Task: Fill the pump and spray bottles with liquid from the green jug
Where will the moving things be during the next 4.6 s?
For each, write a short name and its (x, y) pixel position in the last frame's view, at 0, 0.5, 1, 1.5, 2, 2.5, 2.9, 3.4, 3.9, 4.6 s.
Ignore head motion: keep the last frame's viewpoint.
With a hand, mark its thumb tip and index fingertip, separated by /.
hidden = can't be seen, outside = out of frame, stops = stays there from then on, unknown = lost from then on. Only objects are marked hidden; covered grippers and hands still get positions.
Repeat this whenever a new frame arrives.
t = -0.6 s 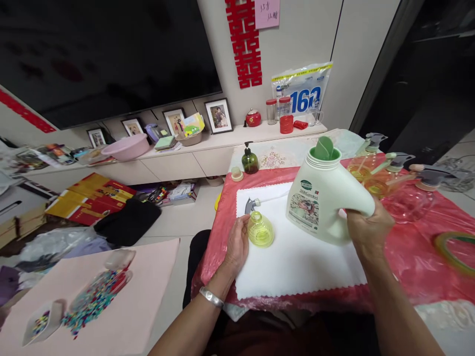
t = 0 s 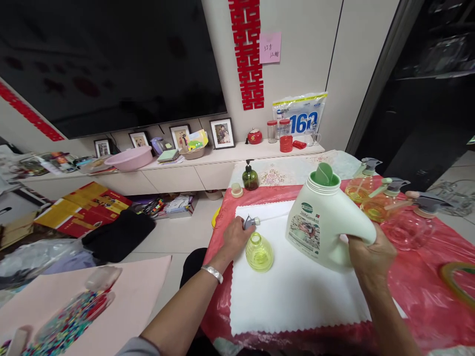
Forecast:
grey trigger spray head: (249, 223) (246, 220) (202, 186) (210, 186) (231, 200) (250, 222) (251, 227) (252, 232) (250, 237) (253, 236)
left hand: (253, 228)/(245, 224) (251, 224)/(245, 224) (207, 183)/(207, 185) (218, 190)/(214, 186) (241, 210)/(238, 210) (254, 229)/(254, 230) (258, 234)/(265, 231) (221, 211)/(241, 213) (255, 250)/(253, 237) (255, 252)/(254, 240)
right hand: (348, 230)/(355, 227) (347, 230)/(354, 229) (348, 229)/(355, 226) (349, 229)/(356, 221) (349, 229)/(356, 221) (349, 232)/(368, 218) (273, 246)/(271, 232) (254, 239)/(250, 237) (252, 244)/(248, 240) (254, 245)/(253, 243)

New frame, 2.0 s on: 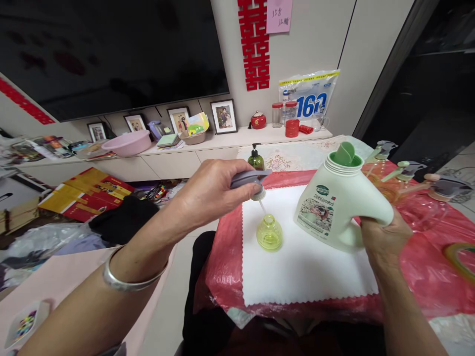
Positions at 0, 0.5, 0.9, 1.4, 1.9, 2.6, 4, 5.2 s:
grey trigger spray head: (249, 180) (264, 204) (265, 209) (265, 214) (262, 219) (265, 218) (268, 225) (273, 216)
left hand: (261, 190)/(257, 190) (269, 211)/(268, 211) (273, 215)/(279, 213) (235, 192)/(253, 195) (267, 231)/(263, 220) (268, 233)/(265, 222) (261, 226)/(267, 226) (263, 228)/(268, 219)
right hand: (362, 212)/(368, 205) (364, 214)/(382, 201) (288, 227)/(286, 214) (268, 220)/(262, 219) (266, 225)/(261, 222) (268, 226)/(266, 225) (269, 234)/(265, 223) (272, 230)/(268, 218)

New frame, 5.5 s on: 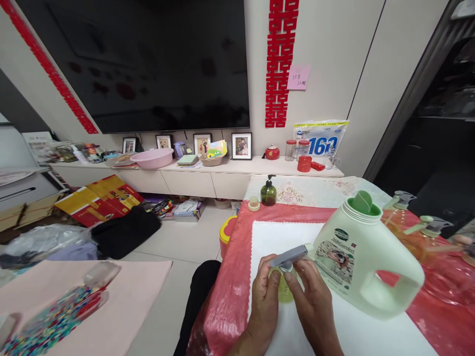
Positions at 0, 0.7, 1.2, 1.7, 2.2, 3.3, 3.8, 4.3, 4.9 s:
round yellow transparent bottle: (284, 288) (284, 286) (284, 285) (283, 287) (285, 290) (284, 286) (283, 286) (283, 286) (279, 279)
grey trigger spray head: (289, 258) (291, 261) (292, 264) (288, 268) (283, 263) (287, 258) (287, 257) (286, 256) (288, 253)
left hand: (279, 267)/(282, 257) (279, 269)/(281, 261) (278, 268)/(281, 259) (278, 268)/(283, 260) (279, 269)/(284, 258) (279, 269)/(283, 260) (279, 269)/(283, 259) (279, 268)/(283, 258) (280, 280)/(276, 259)
right hand: (288, 271)/(287, 264) (283, 271)/(279, 263) (287, 273)/(282, 258) (287, 272)/(282, 258) (284, 275)/(283, 257) stops

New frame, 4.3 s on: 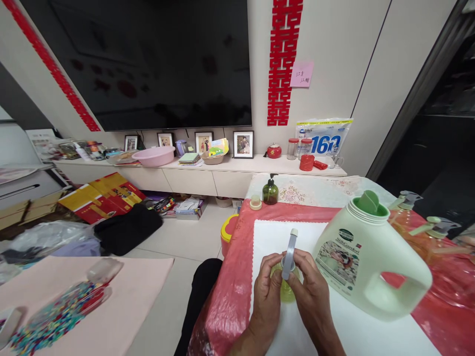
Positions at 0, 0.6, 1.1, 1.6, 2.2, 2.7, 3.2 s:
round yellow transparent bottle: (286, 286) (282, 279) (291, 286) (284, 278) (292, 288) (291, 286) (298, 294)
grey trigger spray head: (289, 255) (291, 252) (310, 247) (291, 236) (297, 245) (302, 242) (310, 261)
left hand: (282, 268)/(286, 258) (283, 279)/(278, 258) (302, 303)/(280, 261) (294, 293)/(269, 262) (303, 309)/(279, 267) (305, 310)/(278, 264) (300, 309)/(277, 267)
right hand: (286, 267)/(283, 254) (286, 271)/(285, 254) (287, 278)/(296, 255) (280, 287)/(291, 254) (286, 300)/(296, 251) (291, 296)/(297, 260) (291, 299)/(307, 271)

